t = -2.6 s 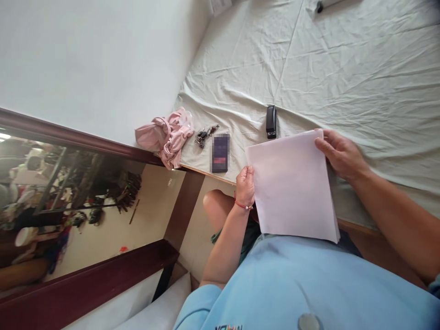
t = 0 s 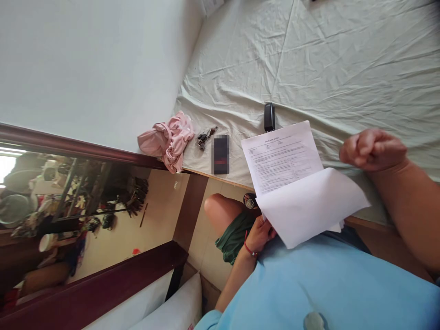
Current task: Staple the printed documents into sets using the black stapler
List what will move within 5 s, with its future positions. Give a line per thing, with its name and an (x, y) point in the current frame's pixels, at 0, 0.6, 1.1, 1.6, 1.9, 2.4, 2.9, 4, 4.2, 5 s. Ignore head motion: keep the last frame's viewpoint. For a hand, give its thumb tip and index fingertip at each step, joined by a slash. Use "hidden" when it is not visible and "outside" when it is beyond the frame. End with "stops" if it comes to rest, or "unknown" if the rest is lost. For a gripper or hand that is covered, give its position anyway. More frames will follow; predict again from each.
stack of white printed papers: (292, 182) (298, 186) (298, 187) (298, 186) (298, 183) (297, 181) (290, 176) (303, 167) (304, 169) (298, 173)
left hand: (276, 218)/(273, 232) (277, 220)/(274, 239) (278, 219)/(274, 238) (276, 217)/(274, 238) (276, 215)/(274, 237) (276, 215)/(275, 236) (277, 214)/(281, 221) (269, 209)/(271, 213) (267, 208)/(270, 208) (267, 208)/(267, 203)
right hand: (370, 152)/(360, 155) (322, 137)/(328, 133) (318, 142)/(324, 139) (326, 142)/(328, 138) (321, 140)/(327, 137) (331, 129)/(329, 139) (313, 140)/(317, 140) (329, 124)/(330, 122) (325, 129)/(326, 125) unknown

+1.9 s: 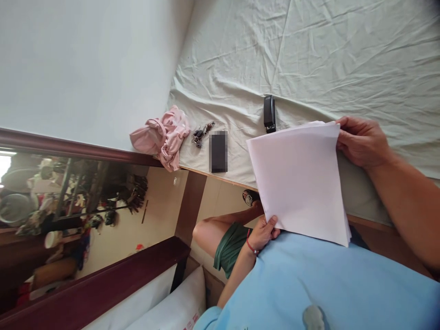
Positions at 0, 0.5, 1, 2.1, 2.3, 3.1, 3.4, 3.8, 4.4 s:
stack of white printed papers: (299, 182) (298, 181) (291, 175) (305, 165) (305, 168) (299, 172) (301, 178) (297, 169) (304, 165)
left hand: (277, 216)/(275, 237) (277, 215)/(276, 235) (278, 214)/(282, 220) (269, 208)/(271, 212) (267, 208)/(271, 207) (267, 208)/(267, 202) (265, 205)/(263, 200) (260, 204)/(261, 200) (257, 204)/(261, 201)
right hand: (325, 138)/(331, 133) (336, 125)/(333, 136) (317, 137)/(320, 137) (334, 120)/(335, 117) (329, 125)/(330, 120) unknown

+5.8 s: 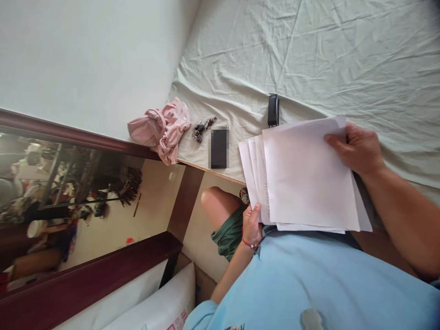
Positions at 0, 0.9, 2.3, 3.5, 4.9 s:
left hand: (260, 203)/(263, 196) (255, 207)/(258, 202) (257, 208)/(263, 208) (264, 208)/(269, 207) (267, 206)/(269, 204)
right hand: (328, 138)/(331, 140) (337, 135)/(338, 136) (321, 142)/(333, 137) stops

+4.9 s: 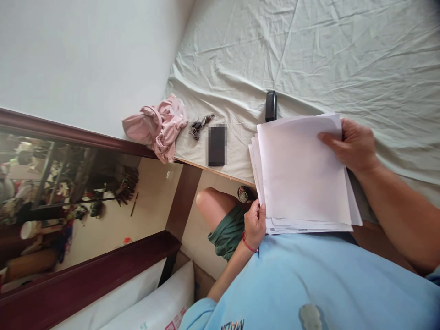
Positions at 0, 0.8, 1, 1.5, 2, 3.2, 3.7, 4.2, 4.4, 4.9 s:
left hand: (265, 204)/(267, 201) (262, 202)/(263, 203) (259, 201)/(262, 204) (257, 201)/(260, 203) stops
right hand: (320, 137)/(326, 135) (320, 138)/(328, 139) (321, 137)/(328, 137) (324, 135)/(326, 134) (322, 137)/(321, 136) (324, 138)/(321, 138) (321, 139)/(321, 135) (325, 142)/(324, 140) (324, 143)/(323, 141) (320, 146)/(318, 140)

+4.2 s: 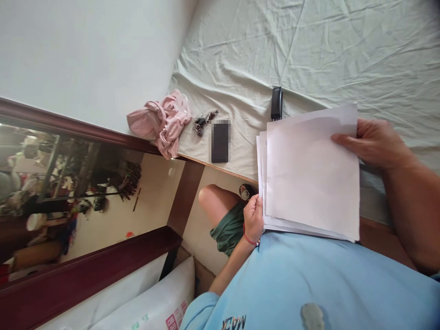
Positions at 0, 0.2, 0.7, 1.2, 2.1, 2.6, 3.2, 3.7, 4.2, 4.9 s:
stack of white printed papers: (310, 174) (309, 174) (308, 177) (304, 175) (301, 180) (299, 182) (301, 185) stops
left hand: (260, 197)/(266, 197) (259, 197)/(266, 198) (258, 197)/(267, 198) (261, 197)/(267, 200) (260, 197)/(269, 201) (264, 198)/(268, 201) (264, 201)/(268, 202) (264, 202)/(267, 204) (260, 183)/(262, 182) (267, 155)/(269, 164)

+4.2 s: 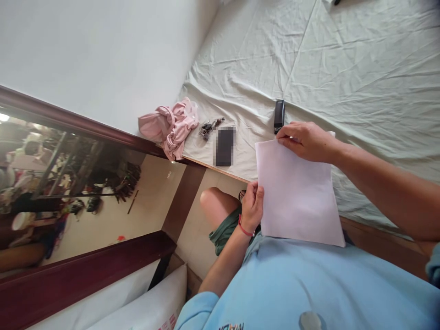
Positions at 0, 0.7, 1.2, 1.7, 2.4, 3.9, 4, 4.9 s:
stack of white printed papers: (299, 191) (300, 190) (301, 189) (303, 192) (305, 175) (307, 175) (308, 178) (303, 182)
left hand: (262, 185)/(263, 186) (270, 159)/(271, 169) (272, 157)/(270, 165) (276, 153)/(273, 163) (279, 147)/(275, 151) (278, 146)/(275, 150) (278, 148)/(274, 153) (264, 165)/(263, 175)
right hand: (280, 140)/(279, 145) (275, 144)/(271, 148) (271, 146)/(263, 144) (270, 142)/(275, 150) (290, 126)/(287, 131) (289, 129)/(274, 122) (290, 125)/(277, 118) (328, 148)/(323, 150)

